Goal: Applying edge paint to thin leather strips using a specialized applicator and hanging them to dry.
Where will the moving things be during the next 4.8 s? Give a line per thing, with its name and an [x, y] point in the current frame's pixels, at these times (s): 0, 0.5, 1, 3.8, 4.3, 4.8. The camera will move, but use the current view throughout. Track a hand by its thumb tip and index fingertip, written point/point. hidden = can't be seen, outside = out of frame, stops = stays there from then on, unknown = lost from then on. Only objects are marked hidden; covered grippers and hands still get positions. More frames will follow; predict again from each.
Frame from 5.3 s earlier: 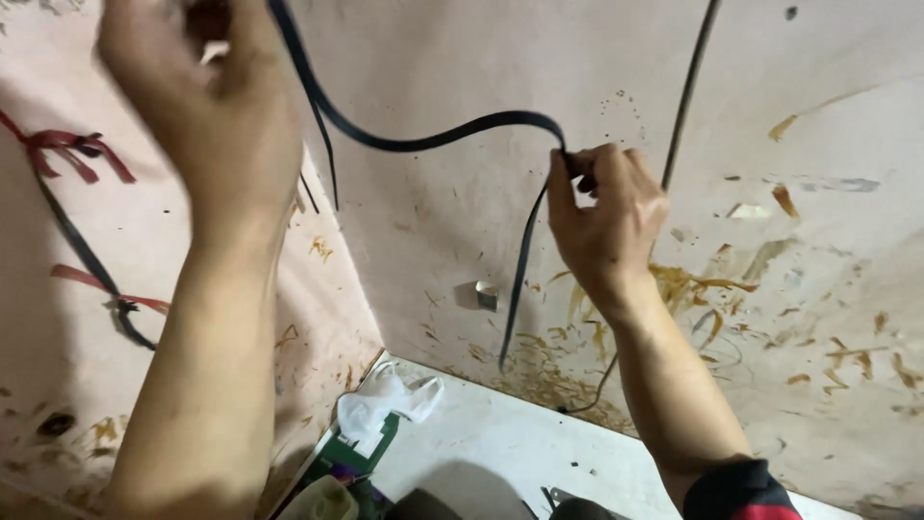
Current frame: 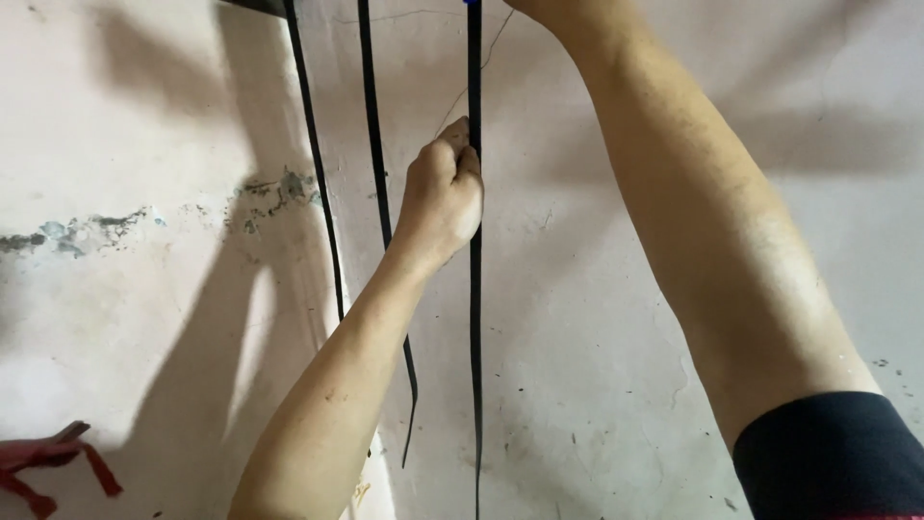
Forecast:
thin black leather strip: [475, 253] [455, 300] outside stops
left hand: [461, 155]/[474, 174] [464, 167]/[435, 125] [606, 369]/[587, 298] outside outside outside

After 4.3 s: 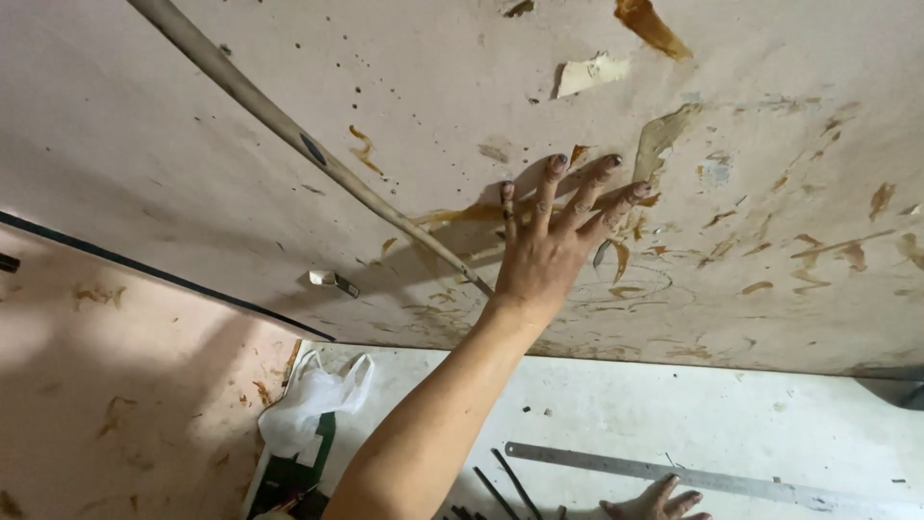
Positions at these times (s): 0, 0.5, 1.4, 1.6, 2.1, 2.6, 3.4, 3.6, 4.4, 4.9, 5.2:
left hand: [595, 205]/[642, 190] [554, 238]/[631, 193] [683, 480]/[692, 434] outside/[686, 496] outside outside outside unknown

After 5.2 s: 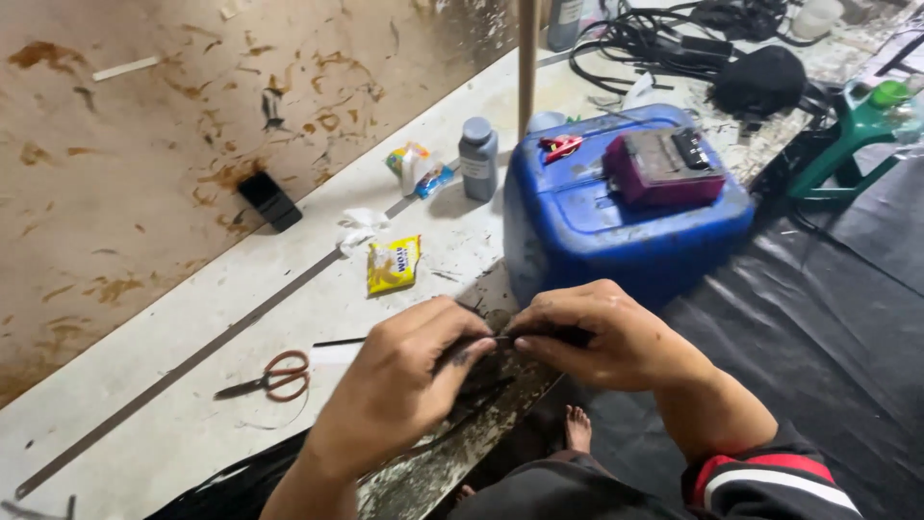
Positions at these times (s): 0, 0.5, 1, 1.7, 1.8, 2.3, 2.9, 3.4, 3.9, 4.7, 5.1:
thin black leather strip: [504, 341] [625, 229] [662, 170] [657, 152] [661, 152] [655, 157] [659, 160] [679, 156] stops
left hand: [489, 346]/[487, 347] [546, 231]/[540, 231] [662, 179]/[661, 166] [644, 159]/[648, 146] [651, 157]/[655, 149] [639, 163]/[643, 161] [641, 169]/[643, 170] [652, 175]/[655, 176] [648, 176]/[648, 176] [643, 180]/[649, 177] [660, 168]/[660, 177]
right hand: [517, 348]/[510, 336] [718, 233]/[710, 225] [679, 175]/[673, 170] [680, 148]/[675, 146] [680, 146]/[678, 145] [682, 153]/[672, 153] [682, 155]/[679, 158] [705, 148]/[703, 148] [699, 154]/[696, 158] stops

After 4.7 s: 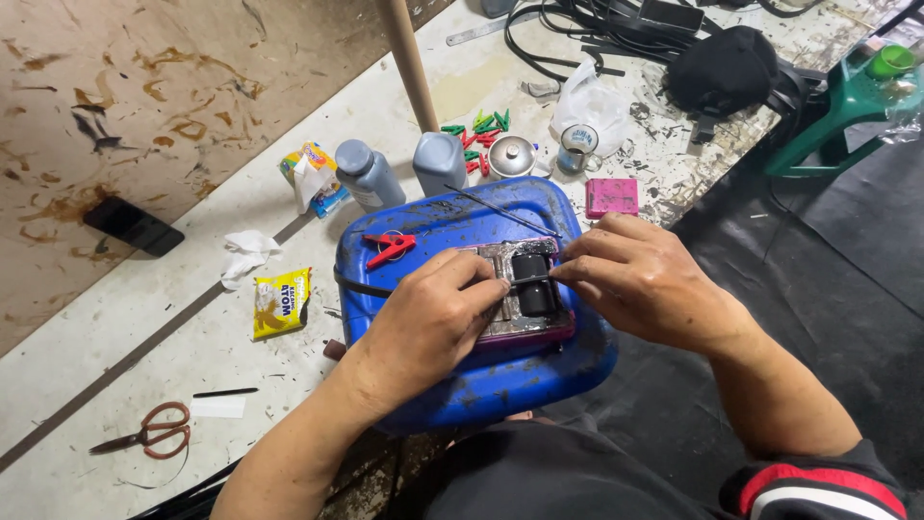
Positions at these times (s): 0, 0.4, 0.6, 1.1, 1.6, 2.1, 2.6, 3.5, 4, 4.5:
left hand: [492, 300]/[496, 301] [513, 286]/[512, 298] [504, 293]/[504, 299] [502, 293]/[504, 298] [497, 295]/[506, 299] [500, 293]/[507, 298] stops
right hand: [565, 275]/[560, 281] [557, 273]/[550, 281] [584, 269]/[578, 276] [577, 271]/[571, 276] [581, 272]/[571, 276] [579, 275]/[572, 279] [589, 278]/[577, 279] [570, 278]/[563, 282] [565, 276]/[558, 282] [574, 275]/[572, 284]

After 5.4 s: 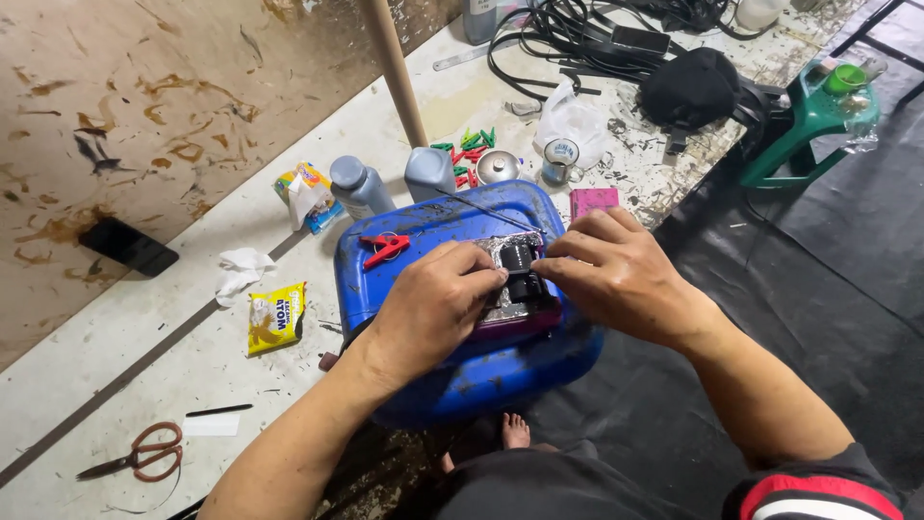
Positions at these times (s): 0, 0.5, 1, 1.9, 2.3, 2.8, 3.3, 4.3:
thin black leather strip: [520, 272] [525, 272] [525, 276] [537, 274] [543, 274] [545, 276] [545, 275] [526, 279]
right hand: [548, 264]/[545, 273] [557, 268]/[555, 274] [552, 272]/[556, 276] [578, 271]/[580, 269] [591, 271]/[595, 271] [592, 276]/[598, 271] [587, 273]/[593, 271] [549, 268]/[560, 270]

